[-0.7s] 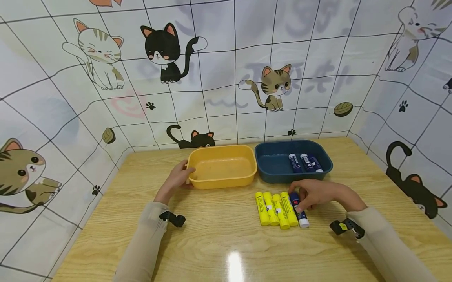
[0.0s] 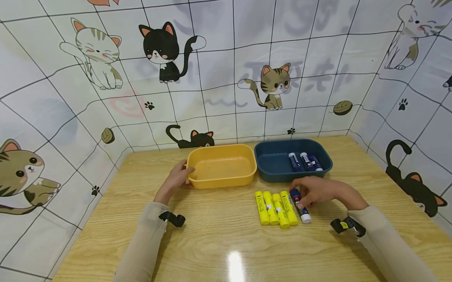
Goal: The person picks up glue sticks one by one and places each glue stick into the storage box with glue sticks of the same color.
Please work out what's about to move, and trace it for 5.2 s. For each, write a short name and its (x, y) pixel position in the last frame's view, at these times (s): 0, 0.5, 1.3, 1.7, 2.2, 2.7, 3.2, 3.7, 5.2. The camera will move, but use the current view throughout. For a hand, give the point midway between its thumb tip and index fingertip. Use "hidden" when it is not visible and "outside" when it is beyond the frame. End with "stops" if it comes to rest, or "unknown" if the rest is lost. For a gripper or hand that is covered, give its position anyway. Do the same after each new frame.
blue glue stick: (301, 207) (299, 202) (298, 199) (297, 198) (296, 195) (296, 193) (296, 186) (295, 171) (294, 164)
right hand: (296, 199) (295, 196) (294, 194) (294, 192) (294, 191) (293, 189) (294, 181) (293, 165) (292, 155)

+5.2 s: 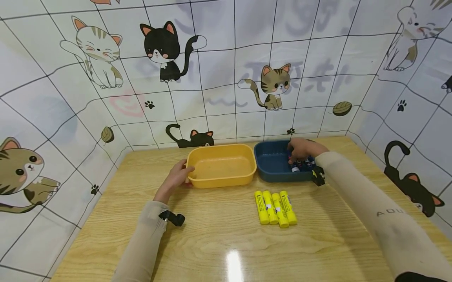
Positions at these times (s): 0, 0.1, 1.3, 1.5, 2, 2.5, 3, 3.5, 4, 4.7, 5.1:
yellow glue stick: (288, 208) (288, 208) (288, 208) (288, 208) (288, 208) (288, 209) (289, 208) (291, 205) (291, 201) (290, 199) (288, 195)
right hand: (291, 155) (291, 155) (290, 193) (288, 195) (286, 197) (285, 201) (287, 203) (290, 201) (290, 199) (290, 197) (289, 193)

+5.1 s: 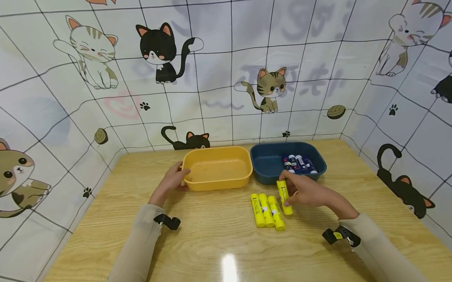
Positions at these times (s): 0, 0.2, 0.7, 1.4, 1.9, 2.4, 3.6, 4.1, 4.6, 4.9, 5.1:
yellow glue stick: (285, 197) (285, 193) (287, 187) (285, 171) (284, 158) (283, 146) (282, 154) (281, 160) stops
right hand: (285, 195) (285, 189) (286, 183) (285, 167) (285, 154) (284, 142) (282, 149) (281, 154) stops

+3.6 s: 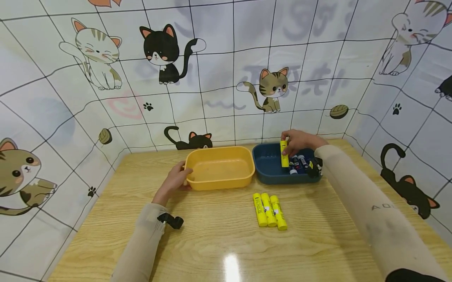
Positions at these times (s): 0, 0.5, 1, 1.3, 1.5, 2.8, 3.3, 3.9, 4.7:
yellow glue stick: (285, 154) (283, 160) (283, 160) (283, 162) (284, 163) (284, 162) (282, 158) (255, 148) (241, 164)
right hand: (285, 148) (283, 154) (283, 155) (283, 156) (283, 157) (282, 157) (279, 152) (255, 142) (241, 157)

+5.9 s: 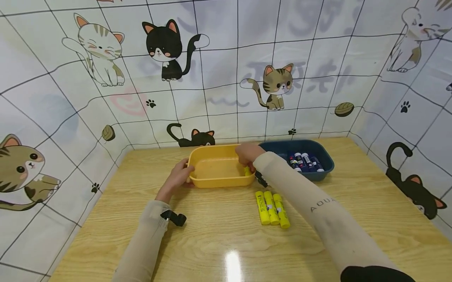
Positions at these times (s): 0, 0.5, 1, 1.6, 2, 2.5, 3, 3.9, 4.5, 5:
yellow glue stick: (281, 211) (281, 211) (281, 211) (281, 211) (281, 211) (281, 211) (282, 211) (283, 204) (281, 201) (281, 198)
right hand: (244, 161) (243, 157) (259, 151) (279, 190) (280, 198) (280, 202) (281, 204) (283, 197) (283, 192) (282, 189)

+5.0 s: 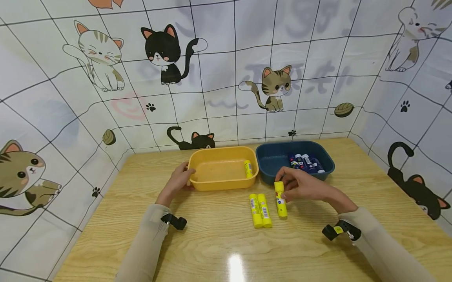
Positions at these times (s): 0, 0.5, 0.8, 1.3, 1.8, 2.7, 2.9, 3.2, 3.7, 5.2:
yellow glue stick: (281, 200) (280, 195) (280, 192) (276, 186) (267, 171) (244, 153) (241, 153) (240, 156) (239, 164) (241, 170)
right hand: (281, 190) (281, 186) (281, 183) (278, 177) (268, 162) (244, 144) (242, 145) (240, 149) (239, 158) (243, 163)

